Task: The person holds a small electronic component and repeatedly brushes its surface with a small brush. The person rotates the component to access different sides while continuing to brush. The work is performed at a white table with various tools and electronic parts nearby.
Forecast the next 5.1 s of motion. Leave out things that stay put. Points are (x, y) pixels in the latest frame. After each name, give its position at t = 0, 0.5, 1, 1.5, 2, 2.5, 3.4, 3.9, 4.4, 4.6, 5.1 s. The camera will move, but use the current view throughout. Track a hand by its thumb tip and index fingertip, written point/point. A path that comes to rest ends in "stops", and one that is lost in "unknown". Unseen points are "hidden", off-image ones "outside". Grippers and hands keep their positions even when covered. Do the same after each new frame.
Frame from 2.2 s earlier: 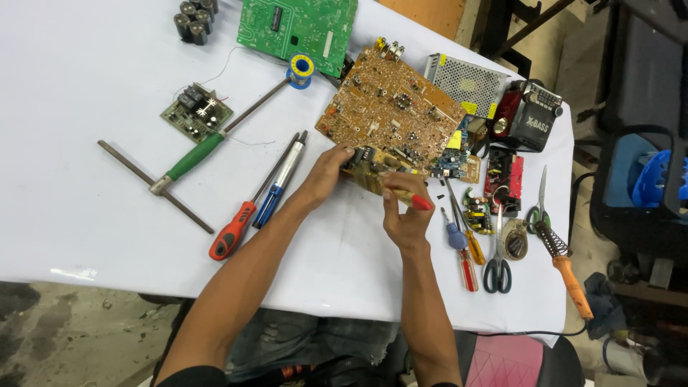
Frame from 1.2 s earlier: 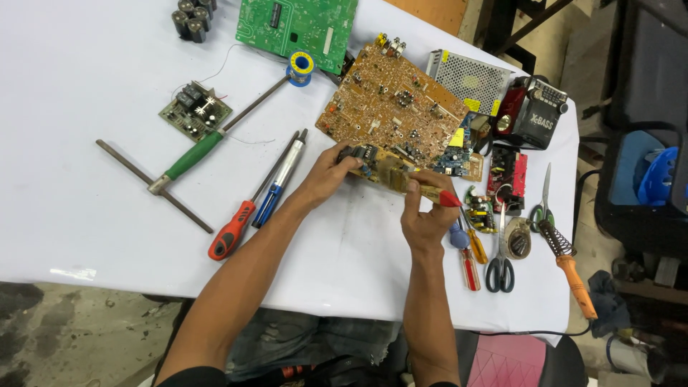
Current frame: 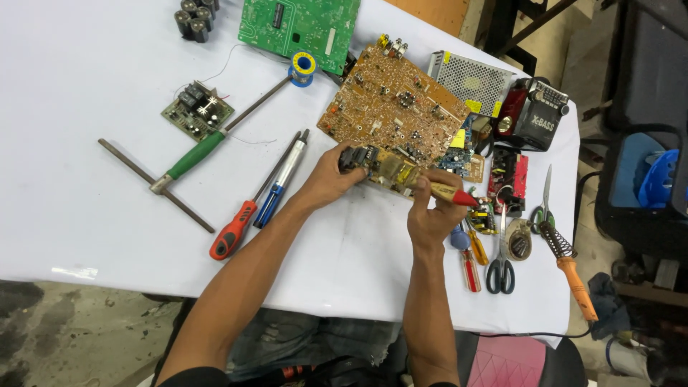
wooden brush with red tip: (430, 187) (409, 169) (408, 187) (412, 180) (408, 191) (381, 195) (399, 189) (432, 201) (414, 193) (426, 197) (472, 203)
left hand: (365, 174)/(365, 155) (367, 176)/(366, 151) (365, 173)/(369, 156) (356, 163)/(367, 152) (354, 162)/(366, 152) (349, 160)/(359, 151) (362, 174)/(367, 156) (361, 176)/(365, 157) (365, 175)/(365, 152) stops
right hand: (419, 176)/(422, 175) (396, 161)/(407, 164) (395, 182)/(407, 181) (411, 175)/(410, 174) (401, 186)/(403, 184) (373, 195)/(375, 194) (395, 180)/(396, 182) (433, 190)/(429, 191) (413, 184)/(415, 187) (425, 188)/(423, 190) (473, 193)/(468, 194)

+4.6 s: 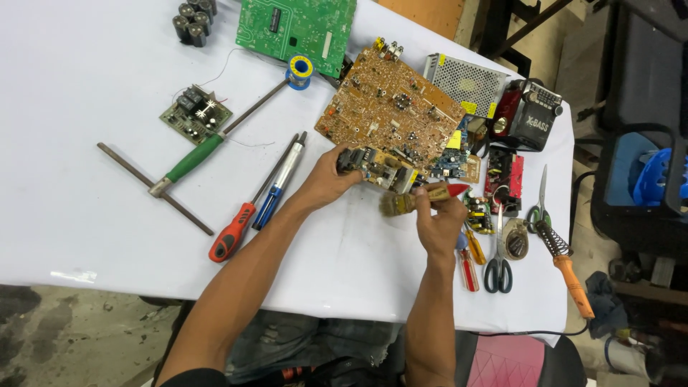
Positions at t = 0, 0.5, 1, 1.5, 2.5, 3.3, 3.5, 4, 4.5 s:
wooden brush with red tip: (424, 197) (470, 202) (456, 196) (429, 179) (456, 182) (478, 193) (465, 190) (430, 179) (423, 170)
right hand: (423, 188)/(421, 190) (471, 193)/(465, 194) (456, 189)/(461, 183) (426, 179)/(435, 173) (460, 181)/(465, 176) (480, 194)/(480, 187) (471, 191)/(471, 186) (440, 179)/(439, 176) (421, 166)/(430, 160)

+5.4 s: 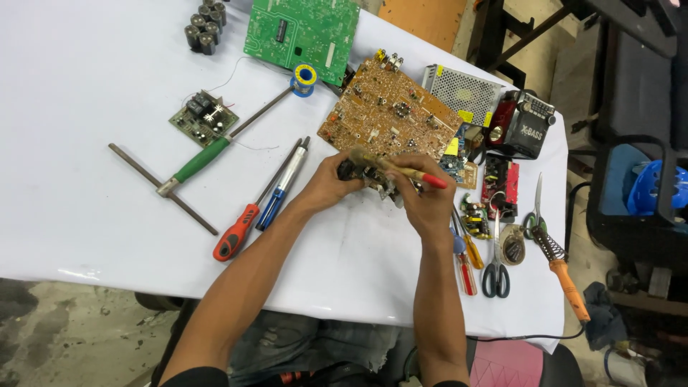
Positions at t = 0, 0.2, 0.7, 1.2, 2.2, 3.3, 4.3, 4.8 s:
wooden brush with red tip: (398, 169) (383, 174) (384, 167) (377, 166) (419, 167) (401, 193) (390, 197) (382, 199)
left hand: (372, 184)/(372, 156) (370, 185)/(373, 156) (370, 183)/(368, 157) (370, 183)/(369, 157) (369, 181)/(366, 151) (365, 179)/(361, 153) (360, 175)/(363, 154) (360, 176)/(362, 154)
right hand: (385, 172)/(395, 165) (377, 182)/(378, 176) (380, 180)/(379, 179) (375, 172)/(376, 173) (408, 161)/(418, 157) (392, 185)/(397, 188) (384, 189)/(390, 193) (376, 194)/(381, 195)

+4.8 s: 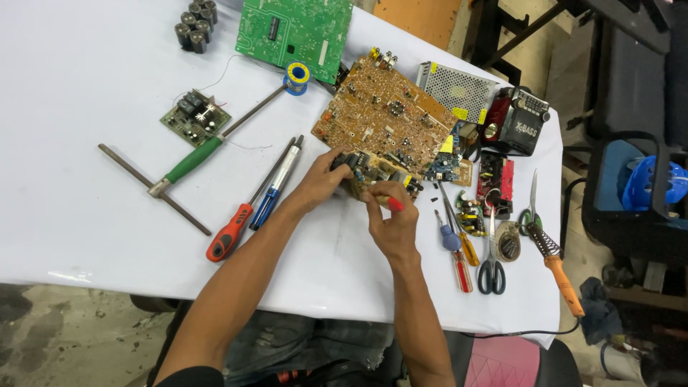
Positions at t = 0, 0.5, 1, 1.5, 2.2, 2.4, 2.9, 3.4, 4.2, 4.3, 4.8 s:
wooden brush with red tip: (376, 197) (413, 169) (399, 172) (457, 170) (451, 182) (465, 189) (455, 196) (442, 208) (433, 214) (428, 216) (436, 210)
right hand: (370, 192)/(375, 193) (414, 159)/(417, 160) (393, 163)/(401, 167) (458, 164)/(477, 162) (452, 177)/(464, 178) (463, 179)/(474, 180) (455, 187)/(464, 188) (435, 202)/(441, 203) (425, 217)/(424, 217) (421, 215)/(419, 217) (431, 210)/(429, 212)

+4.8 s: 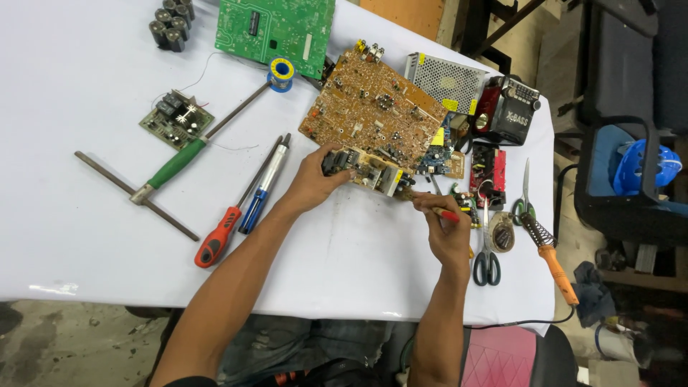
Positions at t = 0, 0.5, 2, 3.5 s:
small circuit board with heat sinks: (368, 171) (367, 174) (382, 198) (359, 168)
wooden brush with red tip: (428, 205) (463, 201) (418, 182) (413, 181)
left hand: (352, 172)/(341, 146) (357, 177)/(351, 149) (364, 176)/(369, 176) (346, 164)/(343, 167)
right hand: (423, 205)/(421, 207) (463, 193)/(465, 188) (466, 188)/(440, 176) (431, 183)/(419, 173)

